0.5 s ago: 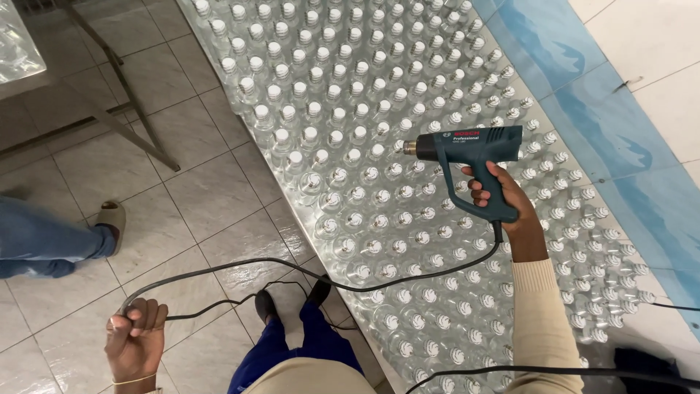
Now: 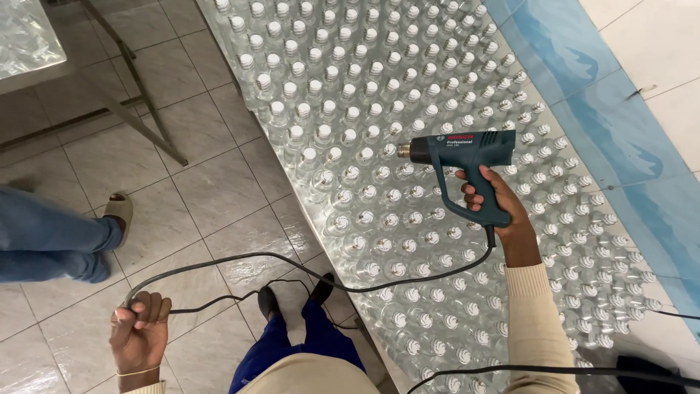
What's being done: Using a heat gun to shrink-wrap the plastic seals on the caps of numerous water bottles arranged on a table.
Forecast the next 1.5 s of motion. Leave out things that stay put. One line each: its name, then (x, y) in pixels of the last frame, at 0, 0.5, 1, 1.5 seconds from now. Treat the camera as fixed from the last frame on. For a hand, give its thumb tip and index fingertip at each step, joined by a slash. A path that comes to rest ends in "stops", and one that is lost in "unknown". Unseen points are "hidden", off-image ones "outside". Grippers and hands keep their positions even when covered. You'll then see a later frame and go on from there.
teal Bosch heat gun: (466, 156) (441, 160) (411, 160) (380, 163)
black power cord: (266, 254) (245, 259) (221, 264) (196, 266)
left hand: (125, 309)/(140, 309) (94, 324)/(114, 323) (68, 337)/(89, 335) (48, 342)/(66, 339)
right hand: (481, 168)/(458, 175) (456, 170)/(434, 177) (426, 170)/(406, 177) (394, 173)/(375, 180)

